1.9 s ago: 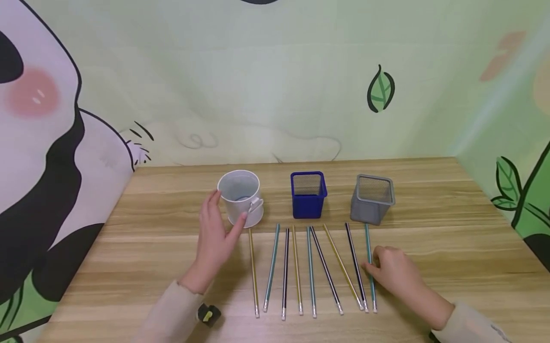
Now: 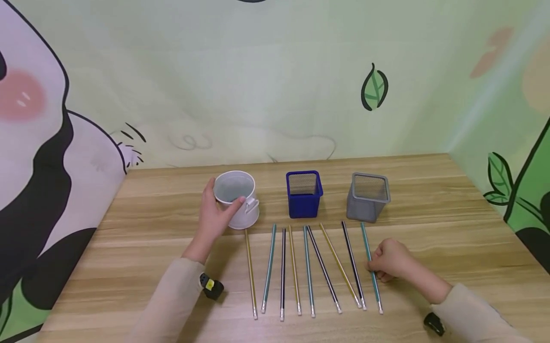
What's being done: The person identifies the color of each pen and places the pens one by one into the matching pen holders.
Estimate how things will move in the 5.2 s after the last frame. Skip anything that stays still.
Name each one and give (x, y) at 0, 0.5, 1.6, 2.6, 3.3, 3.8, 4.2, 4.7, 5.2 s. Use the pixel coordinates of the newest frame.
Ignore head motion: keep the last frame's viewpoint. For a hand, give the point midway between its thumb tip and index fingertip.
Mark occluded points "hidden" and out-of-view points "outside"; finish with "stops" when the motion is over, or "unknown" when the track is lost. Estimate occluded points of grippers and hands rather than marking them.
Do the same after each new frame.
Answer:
teal pencil: (372, 268) (373, 270) (375, 264) (380, 245) (375, 227) (371, 215) (361, 203) (347, 195) (322, 183)
right hand: (359, 261) (362, 261) (361, 256) (366, 240) (360, 224) (353, 216) (342, 207) (329, 198) (308, 188)

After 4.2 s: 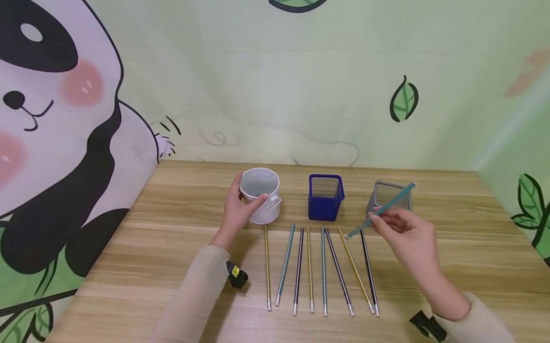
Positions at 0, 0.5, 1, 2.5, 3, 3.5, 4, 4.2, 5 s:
teal pencil: (382, 211) (369, 201) (346, 188) (286, 170) (282, 176) (278, 183) (275, 187) stops
right hand: (362, 213) (350, 203) (330, 191) (277, 172) (276, 176) (272, 181) (269, 186) stops

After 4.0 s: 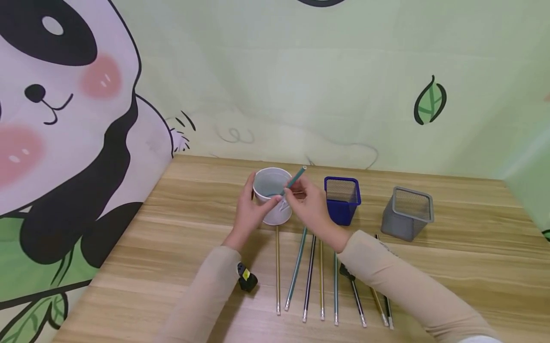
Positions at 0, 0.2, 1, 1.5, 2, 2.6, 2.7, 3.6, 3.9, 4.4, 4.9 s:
right hand: (283, 187) (283, 187) (283, 188) (286, 187) (294, 189) (307, 197) (308, 200) (321, 224) (323, 235) (326, 247) (326, 250)

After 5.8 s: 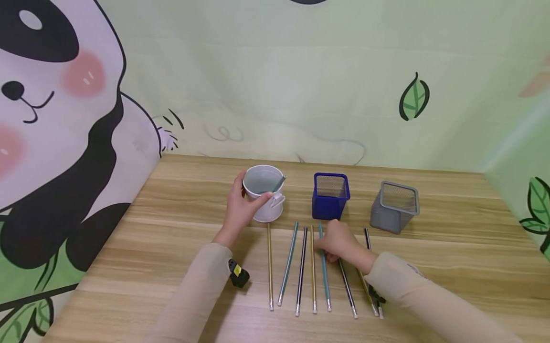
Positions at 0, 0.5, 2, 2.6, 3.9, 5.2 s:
teal pencil: (325, 267) (326, 260) (326, 232) (321, 212) (320, 169) (290, 182)
right hand: (313, 242) (317, 236) (316, 211) (316, 200) (316, 167) (292, 176)

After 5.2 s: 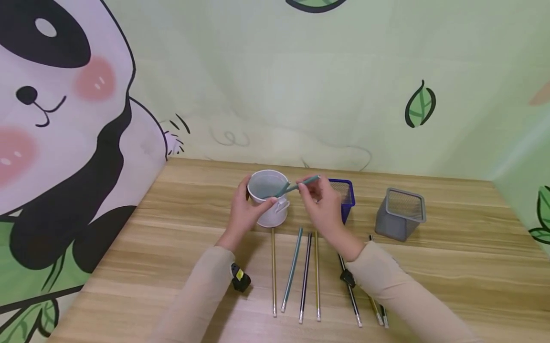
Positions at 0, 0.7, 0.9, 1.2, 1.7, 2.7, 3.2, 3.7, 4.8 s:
teal pencil: (295, 187) (288, 191) stops
right hand: (297, 181) (288, 186) (286, 187) (286, 187) (290, 191) (292, 231) (293, 238) (292, 243) (288, 242)

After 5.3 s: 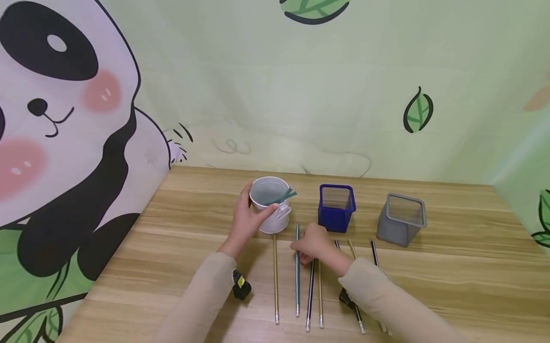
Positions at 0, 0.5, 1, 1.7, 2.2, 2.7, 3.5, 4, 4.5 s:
teal pencil: (297, 269) (299, 254) (301, 242) (308, 230) (307, 220) (304, 205) (290, 203) (285, 202) (281, 202)
right hand: (291, 241) (295, 229) (297, 222) (306, 218) (307, 212) (305, 204) (293, 202) (286, 201) (281, 201)

